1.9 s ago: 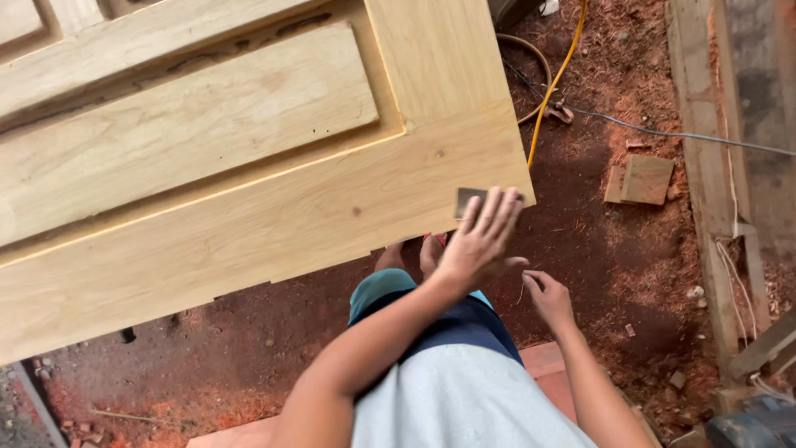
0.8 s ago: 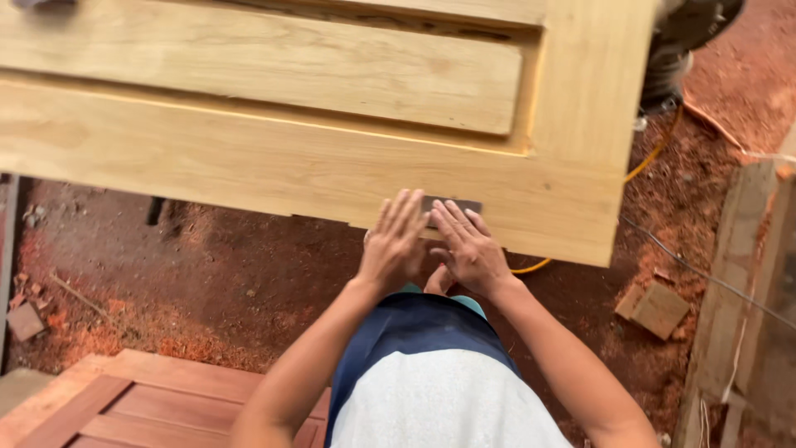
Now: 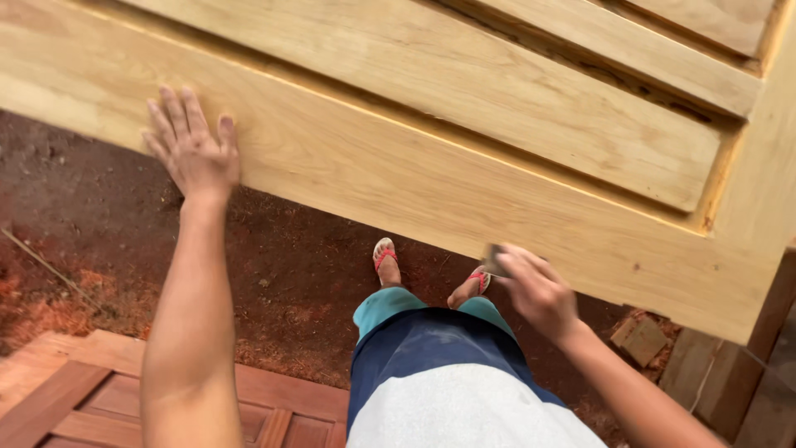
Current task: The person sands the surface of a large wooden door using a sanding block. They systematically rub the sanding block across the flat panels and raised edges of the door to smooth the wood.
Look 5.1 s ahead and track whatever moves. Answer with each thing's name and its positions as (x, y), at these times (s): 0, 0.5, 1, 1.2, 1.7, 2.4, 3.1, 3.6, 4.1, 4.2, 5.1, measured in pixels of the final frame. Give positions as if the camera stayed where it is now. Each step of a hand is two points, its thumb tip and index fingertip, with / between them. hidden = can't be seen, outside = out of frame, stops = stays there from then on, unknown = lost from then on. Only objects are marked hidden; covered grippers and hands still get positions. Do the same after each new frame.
small dark sanding block: (514, 263) (478, 241) (437, 229) (362, 197) (445, 239) (377, 205) (434, 223) (414, 219) (399, 210) (326, 176) (474, 199)
left hand: (236, 114)/(195, 86) (251, 56)/(209, 24) (255, 58)/(212, 26) (250, 58)/(209, 23) (248, 54)/(211, 22) (247, 54)/(210, 21) (227, 53)/(192, 18) stops
right hand: (491, 274)/(488, 260) (463, 245)/(451, 232) (415, 243)/(413, 227) (378, 215)/(352, 200) (453, 245)/(423, 231) (379, 226)/(369, 211) (421, 233)/(404, 220) (396, 232)/(386, 212) (375, 230)/(367, 207) (322, 205)/(310, 178) (437, 229)/(442, 193)

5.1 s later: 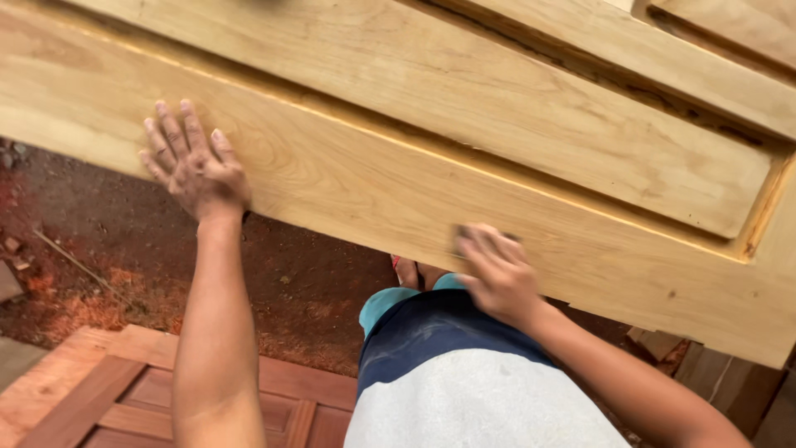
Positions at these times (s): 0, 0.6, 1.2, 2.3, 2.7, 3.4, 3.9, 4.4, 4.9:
small dark sanding block: (486, 244) (417, 175) (493, 204) (639, 239) (696, 254) (584, 218) (594, 228) (677, 255) (664, 276)
left hand: (216, 130)/(181, 98) (209, 128)/(174, 100) (211, 127)/(173, 98) (219, 128)/(177, 97) (212, 126)/(176, 104) (210, 127)/(171, 102) (218, 125)/(179, 107) (393, 179)/(356, 141) (376, 182)/(357, 146)
right hand: (454, 278)/(454, 241) (407, 222)/(410, 179) (471, 232)/(466, 196) (598, 260)/(623, 228) (630, 275)/(646, 237) (531, 257)/(556, 209) (533, 259)/(561, 219) (623, 265)/(647, 238) (617, 279)/(637, 261)

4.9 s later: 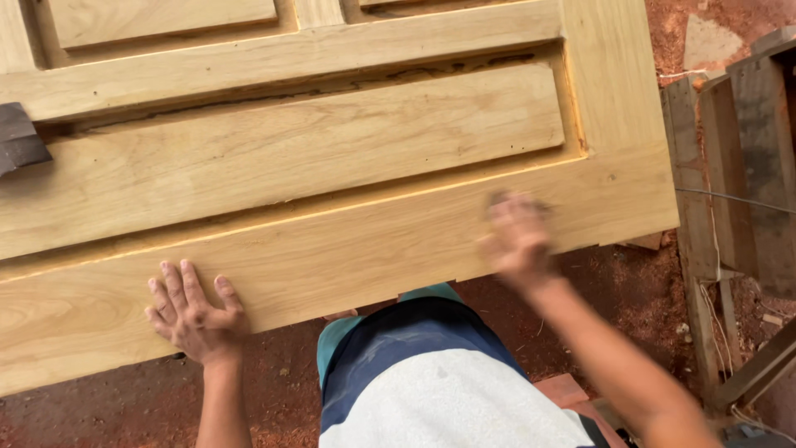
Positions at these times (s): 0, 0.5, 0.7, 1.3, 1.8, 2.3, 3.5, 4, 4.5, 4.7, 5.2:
small dark sanding block: (517, 208) (456, 227) (460, 229) (568, 193) (546, 195) (508, 215) (622, 179) (585, 190) (684, 151) (572, 194) (684, 187)
left hand: (222, 279)/(186, 260) (218, 278)/(182, 262) (218, 279)/(180, 264) (217, 279)/(181, 266) (212, 281)/(176, 267) (213, 282)/(175, 266) (256, 270)/(217, 255) (256, 269)/(218, 255) (253, 272)/(218, 257) stops
right hand: (485, 232)/(490, 208) (437, 259)/(442, 228) (445, 254)/(440, 235) (522, 214)/(535, 192) (500, 214)/(525, 190) (482, 232)/(501, 202) (586, 166)/(627, 154) (553, 190)/(590, 164) (628, 146)/(673, 138) (534, 196)/(572, 165) (629, 191)/(666, 177)

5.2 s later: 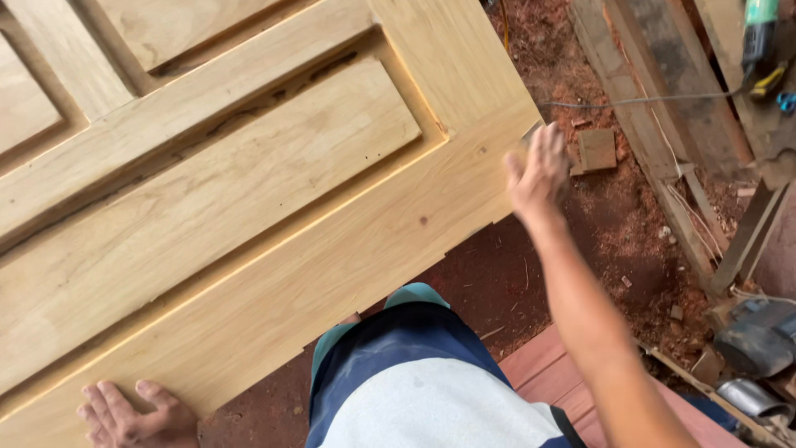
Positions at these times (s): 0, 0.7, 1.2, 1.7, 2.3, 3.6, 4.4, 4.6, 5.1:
small dark sanding block: (545, 144) (562, 160) (475, 213) (547, 186) (450, 233) (341, 221) (394, 208) (194, 336) (277, 276)
left hand: (137, 388)/(94, 386) (137, 387)/(95, 389) (136, 383)/(95, 390) (136, 388)/(99, 390) (139, 384)/(96, 387) (130, 389)/(94, 389) (149, 385)/(108, 381) (142, 389)/(107, 382) outside
right hand: (495, 165)/(528, 137) (522, 180)/(553, 156) (453, 234)/(474, 193) (504, 202)/(538, 169) (430, 256)/(439, 208) (344, 259)/(323, 219) (373, 258)/(356, 214) (211, 390)/(173, 348) (271, 318)/(245, 279)

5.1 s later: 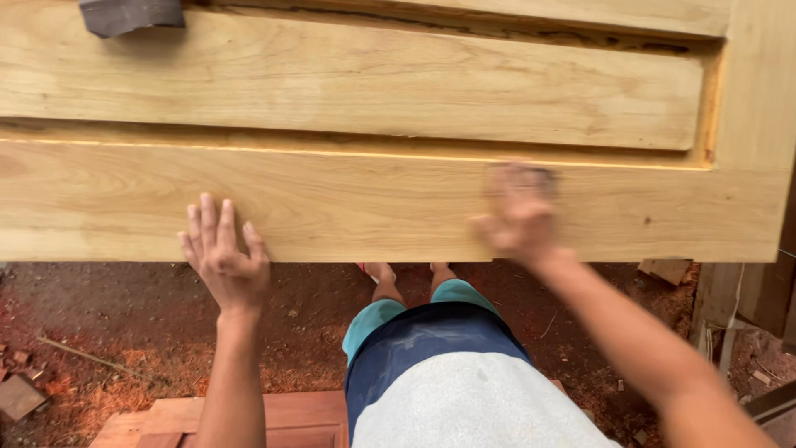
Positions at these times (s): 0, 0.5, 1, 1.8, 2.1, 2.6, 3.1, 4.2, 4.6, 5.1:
small dark sanding block: (522, 182) (568, 181) (465, 180) (386, 189) (406, 204) (322, 212) (364, 240) (435, 274) (442, 256) (451, 245)
left hand: (251, 222)/(232, 200) (223, 192)/(205, 172) (210, 201)/(204, 181) (190, 201)/(189, 178) (192, 202)/(190, 179) (194, 204)/(190, 181) (199, 201)/(195, 180) (206, 199)/(196, 178) (197, 203)/(194, 181) (202, 195)/(196, 174)
right hand: (477, 214)/(492, 167) (509, 200)/(524, 162) (439, 202)/(430, 169) (366, 209)/(359, 179) (377, 234)/(372, 197) (294, 257)/(288, 213) (332, 280)/(332, 240) (413, 281)/(400, 272) (412, 280)/(412, 255) (407, 282)/(416, 242)

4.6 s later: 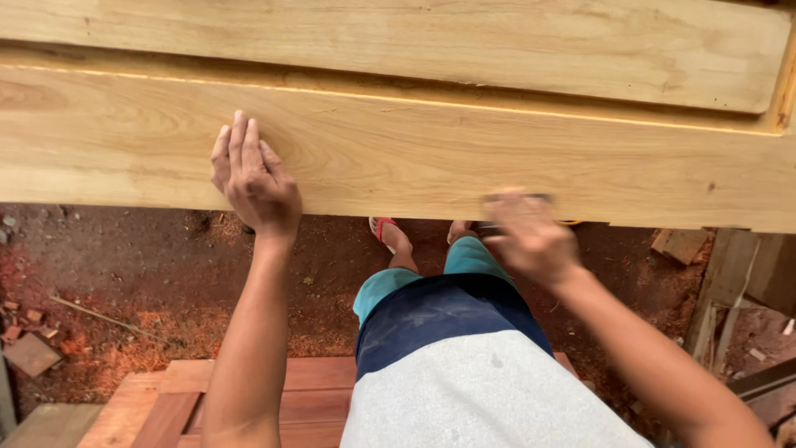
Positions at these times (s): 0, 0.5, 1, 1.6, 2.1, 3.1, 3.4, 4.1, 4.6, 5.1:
small dark sanding block: (516, 210) (527, 199) (597, 217) (704, 229) (714, 196) (582, 175) (602, 157) (577, 166) (643, 209) (684, 224)
left hand: (260, 144)/(256, 120) (264, 137)/(257, 113) (265, 136)/(248, 116) (378, 143)/(344, 118) (375, 144)/(342, 118) (366, 152)/(348, 122) (372, 147)/(351, 118) (372, 147)/(347, 117) stops
right hand: (481, 236)/(482, 209) (475, 237)/(489, 196) (580, 226)/(562, 218) (671, 232)/(663, 221) (663, 216)/(665, 187) (540, 216)/(548, 169) (544, 197)/(575, 143) (549, 210)/(556, 163) (622, 229)/(629, 207) (670, 234)/(652, 226)

